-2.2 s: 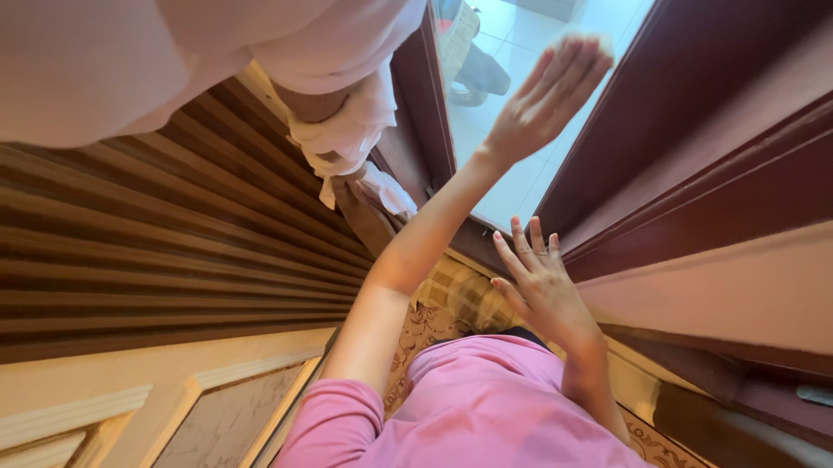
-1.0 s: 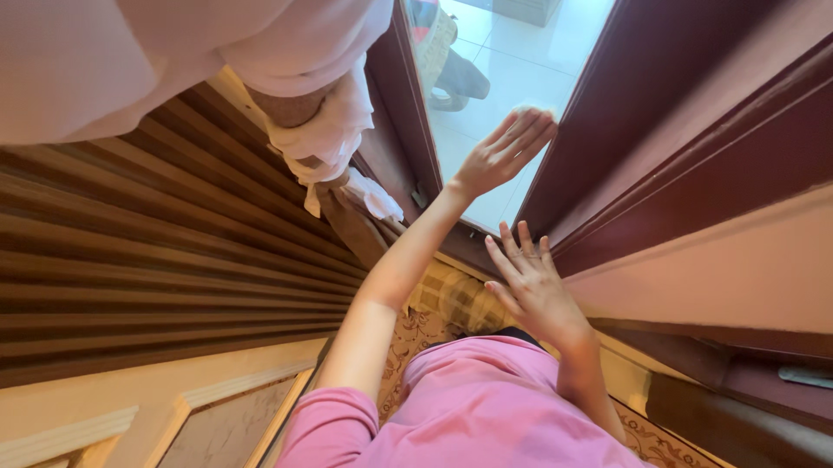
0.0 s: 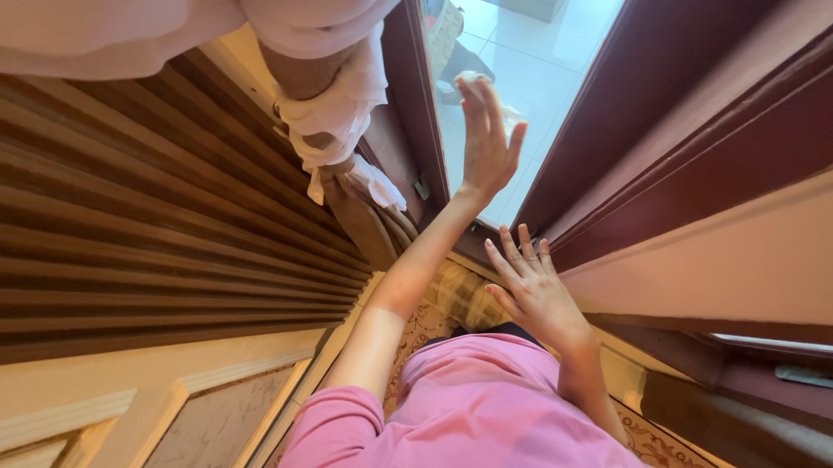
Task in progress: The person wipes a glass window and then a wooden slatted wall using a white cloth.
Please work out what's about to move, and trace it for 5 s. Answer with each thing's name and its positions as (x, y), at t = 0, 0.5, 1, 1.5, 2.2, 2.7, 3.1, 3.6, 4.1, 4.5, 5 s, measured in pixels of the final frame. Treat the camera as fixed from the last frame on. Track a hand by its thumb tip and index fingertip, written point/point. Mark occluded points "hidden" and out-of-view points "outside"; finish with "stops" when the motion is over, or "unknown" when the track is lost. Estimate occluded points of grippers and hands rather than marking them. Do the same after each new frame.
white cloth: (489, 104) (521, 107) (466, 124) (532, 146) (457, 135) (529, 161) (506, 153) (469, 149) (562, 106) (510, 91) (479, 102)
left hand: (519, 121)/(473, 81) (545, 140)/(525, 85) (494, 139)/(454, 107) (542, 173)/(538, 135) (482, 144)/(444, 118) (538, 186)/(525, 145) (524, 180)/(518, 144) (487, 152)/(452, 130) (576, 155)/(557, 98) (539, 127)/(508, 76) (503, 116)/(467, 78)

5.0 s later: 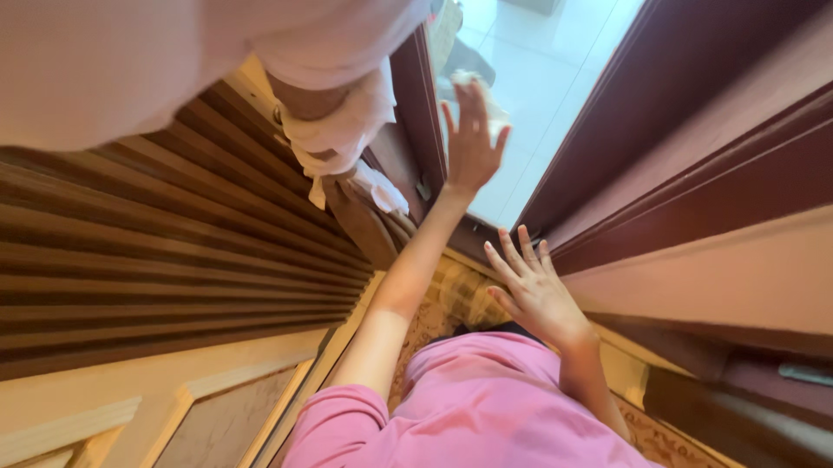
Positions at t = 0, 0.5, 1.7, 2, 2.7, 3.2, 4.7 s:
white cloth: (483, 104) (560, 77) (607, 51) (571, 65) (552, 42) (598, 23) (638, 10)
left hand: (508, 119)/(470, 80) (575, 123)/(564, 63) (632, 120)/(621, 25) (594, 121)/(573, 44) (583, 108)/(561, 35) (613, 89)/(598, 10) (605, 34)/outside

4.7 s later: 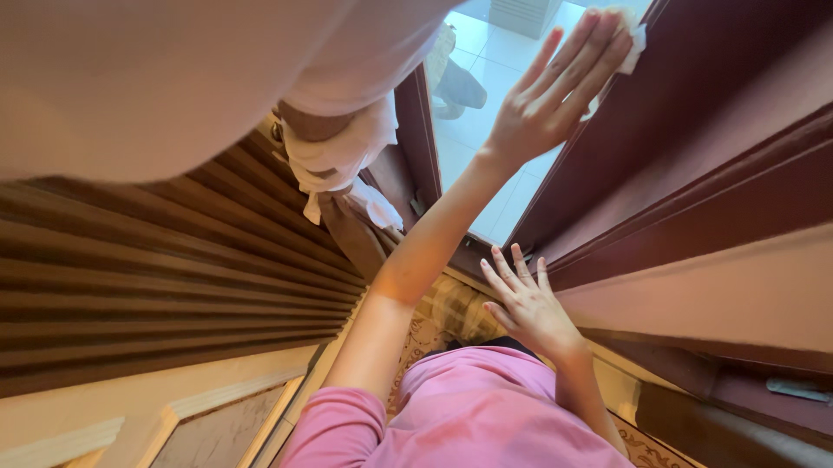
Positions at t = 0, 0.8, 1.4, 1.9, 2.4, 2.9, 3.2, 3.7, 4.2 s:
white cloth: (621, 47) (518, 35) (467, 32) (475, 34) (466, 51) (448, 38) (449, 62) (487, 188) (519, 63)
left hand: (591, 67)/(628, 30) (490, 56)/(503, 31) (441, 59)/(455, 26) (466, 60)/(478, 31) (446, 82)/(465, 52) (436, 66)/(443, 38) (440, 93)/(449, 58) (478, 214)/(480, 178) (462, 263)/(445, 224)
right hand: (485, 306)/(486, 261) (483, 301)/(484, 257) (485, 309)/(485, 265) (488, 304)/(489, 259) (476, 305)/(473, 261) (478, 302)/(477, 257) (471, 306)/(463, 260) (486, 206)/(486, 178) (520, 90)/(515, 60)

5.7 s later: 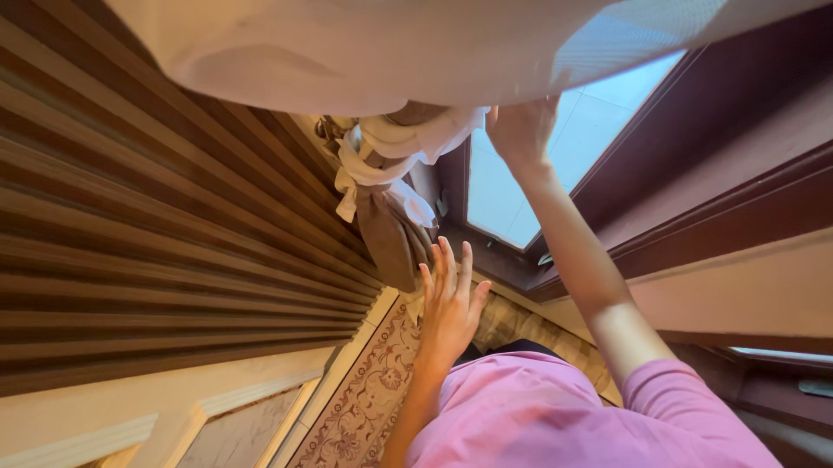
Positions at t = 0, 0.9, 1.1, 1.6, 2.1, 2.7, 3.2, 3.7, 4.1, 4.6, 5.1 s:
white cloth: hidden hidden hidden hidden hidden (563, 78) (537, 109) (516, 134) (620, 47) (521, 215) (441, 257)
left hand: (488, 284)/(463, 242) (508, 298)/(482, 252) (495, 296)/(470, 252) (508, 301)/(483, 255) (503, 288)/(474, 243) (501, 305)/(471, 261) (507, 305)/(478, 259) (508, 306)/(481, 262) (519, 303)/(490, 257) (504, 318)/(467, 272) (433, 341)/(388, 307)
right hand: (493, 94)/(510, 60) (491, 70)/(516, 21) (472, 133)/(493, 87) (527, 95)/(570, 51) (481, 119)/(505, 88) (502, 122)/(550, 82) (504, 92)/(540, 55) (483, 169)/(504, 131) (532, 79)/(596, 47) (479, 244)/(516, 213) (414, 295)/(438, 258)

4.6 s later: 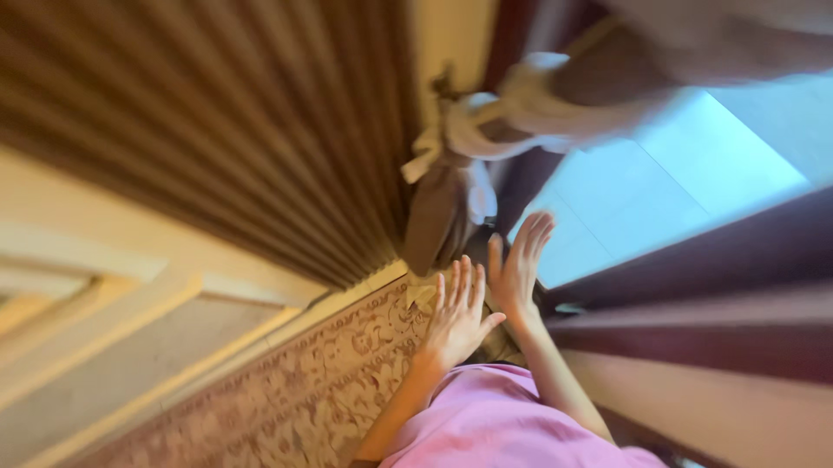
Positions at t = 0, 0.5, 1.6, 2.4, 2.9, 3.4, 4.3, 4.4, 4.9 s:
white cloth: (540, 218) (454, 245) (296, 140) (105, 118) (124, 233) (103, 236) (58, 241) outside outside
left hand: (505, 316)/(477, 265) (432, 325)/(395, 284) (336, 366)/(290, 332) (270, 395)/(209, 380) (217, 395)/(150, 385) (211, 371)/(147, 360) (195, 367)/(134, 360) (202, 365)/(140, 358) (207, 372)/(141, 367)
right hand: (493, 240)/(536, 215) (421, 278)/(451, 245) (267, 191)/(270, 147) (71, 193)/(38, 127) (145, 279)/(101, 256) outside (112, 293)/(49, 263) (44, 280)/outside (23, 271)/outside

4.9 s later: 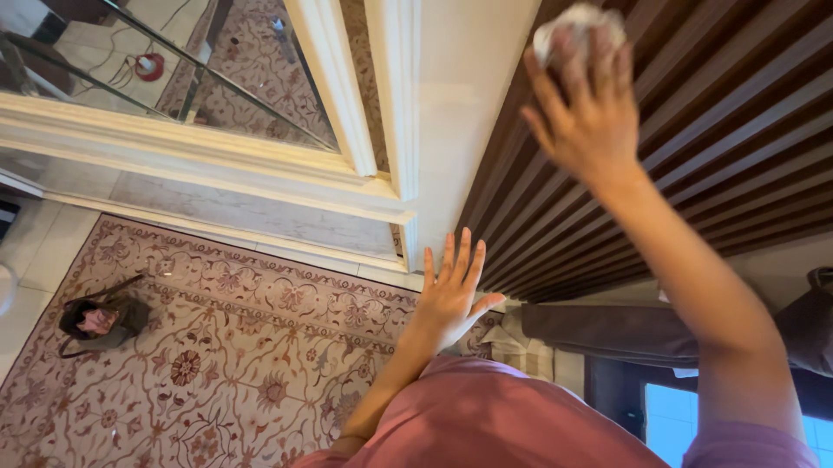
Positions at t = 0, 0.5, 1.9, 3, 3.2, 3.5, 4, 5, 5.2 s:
white cloth: (577, 36) (531, 150) (597, 37) (541, 128) (528, 154) (517, 169) (520, 161) (527, 141) (584, 66)
right hand: (526, 113)/(538, 60) (513, 212)/(515, 169) (549, 137)/(561, 78) (511, 167)/(523, 131) (509, 189)/(514, 157) (507, 210)/(508, 177) (535, 100)/(555, 36) (525, 169)/(516, 157) (578, 106)/(578, 95)

